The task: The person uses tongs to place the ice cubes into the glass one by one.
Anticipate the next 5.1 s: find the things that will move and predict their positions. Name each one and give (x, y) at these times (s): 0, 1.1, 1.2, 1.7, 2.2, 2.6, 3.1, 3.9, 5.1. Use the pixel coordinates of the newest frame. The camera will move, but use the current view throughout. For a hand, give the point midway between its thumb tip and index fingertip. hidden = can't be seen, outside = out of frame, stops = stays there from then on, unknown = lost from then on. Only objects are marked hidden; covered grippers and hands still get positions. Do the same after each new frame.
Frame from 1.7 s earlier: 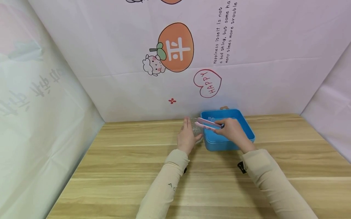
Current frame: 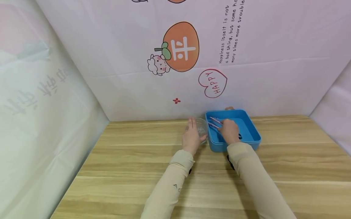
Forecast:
pink tongs: (219, 125) (219, 124) (219, 124) (222, 123) (228, 122) (229, 118) (214, 125) (214, 126) (229, 123)
clear ice cube: hidden (211, 119) (211, 119) (212, 118) (217, 117) (216, 112) (201, 122) hidden hidden
right hand: (223, 125) (223, 124) (224, 125) (227, 124) (234, 123) (235, 120) (223, 128) (222, 129) (233, 123)

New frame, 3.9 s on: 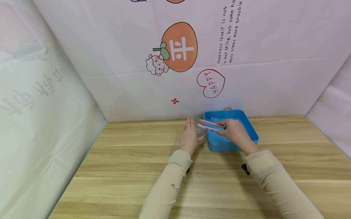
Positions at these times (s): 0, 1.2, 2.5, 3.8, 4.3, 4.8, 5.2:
pink tongs: (213, 126) (227, 122) (222, 126) (221, 120) (213, 125) stops
clear ice cube: hidden hidden (212, 121) (208, 115) (199, 121) (199, 123) hidden
right hand: (220, 128) (231, 122) (228, 127) (227, 123) (220, 127) stops

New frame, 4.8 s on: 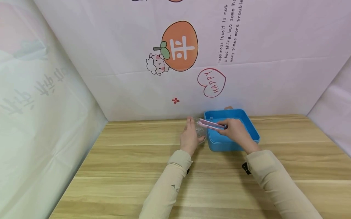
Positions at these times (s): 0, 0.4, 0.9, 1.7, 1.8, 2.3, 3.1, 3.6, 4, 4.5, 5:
pink tongs: (213, 125) (213, 125) (221, 118) (223, 123) (222, 124) (218, 124) (219, 125) (226, 122) (227, 118) (215, 126) (214, 128)
clear ice cube: (211, 119) (211, 119) (211, 119) (211, 119) (211, 119) (211, 119) (210, 120) (214, 117) (213, 112) (201, 121) (200, 124)
right hand: (220, 128) (220, 127) (226, 120) (227, 124) (226, 125) (222, 125) (224, 125) (230, 123) (233, 120) (222, 129) (221, 131)

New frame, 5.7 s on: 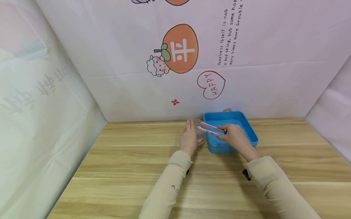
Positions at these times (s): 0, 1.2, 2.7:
pink tongs: (213, 130) (215, 127) (273, 142)
left hand: (200, 129) (199, 131) (191, 123)
right hand: (220, 132) (223, 129) (275, 144)

